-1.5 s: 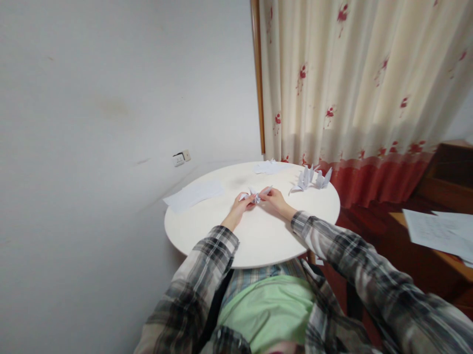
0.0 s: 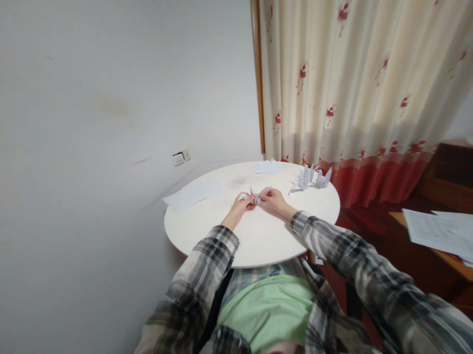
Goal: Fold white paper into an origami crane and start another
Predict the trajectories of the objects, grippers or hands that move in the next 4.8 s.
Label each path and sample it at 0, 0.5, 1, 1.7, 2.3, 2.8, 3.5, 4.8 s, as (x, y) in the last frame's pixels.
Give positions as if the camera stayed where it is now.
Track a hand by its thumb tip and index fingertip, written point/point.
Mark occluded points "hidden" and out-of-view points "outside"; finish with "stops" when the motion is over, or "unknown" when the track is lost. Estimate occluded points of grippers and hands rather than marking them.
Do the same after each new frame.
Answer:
left hand: (255, 195)/(251, 196) (255, 195)/(253, 197) (254, 195)/(252, 193) (257, 196)/(255, 194) (255, 201)/(251, 194) (259, 207)/(258, 199) (260, 206)/(258, 197) (251, 201)/(254, 196)
right hand: (258, 196)/(261, 197) (259, 196)/(260, 197) (262, 192)/(262, 193) (263, 190)/(264, 195) (262, 189)/(261, 195) (270, 181)/(261, 192) (265, 193)/(261, 187) (263, 195)/(262, 195)

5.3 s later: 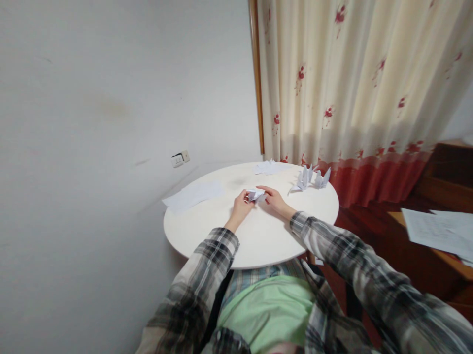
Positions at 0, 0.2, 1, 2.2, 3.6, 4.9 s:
right hand: (264, 196)/(256, 189) (263, 197)/(256, 193) (264, 197)/(258, 196) (261, 200)/(266, 200) (262, 191)/(270, 199) (259, 196)/(256, 193)

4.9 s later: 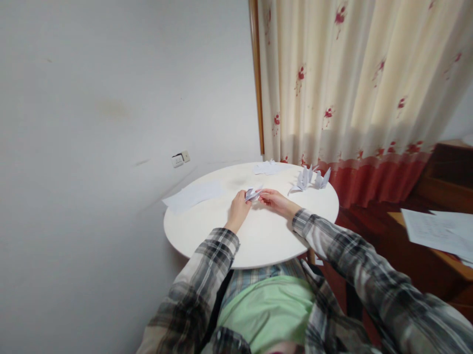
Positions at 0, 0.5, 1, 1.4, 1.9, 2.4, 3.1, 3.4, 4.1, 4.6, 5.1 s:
right hand: (260, 196)/(257, 193) (260, 196)/(255, 192) (258, 198)/(257, 197) (258, 204)/(258, 201) (258, 205)/(257, 202) (258, 200)/(259, 202) (261, 197)/(255, 204) (260, 201)/(255, 204) (261, 206)/(258, 200) (262, 201)/(259, 196) (262, 200)/(261, 196)

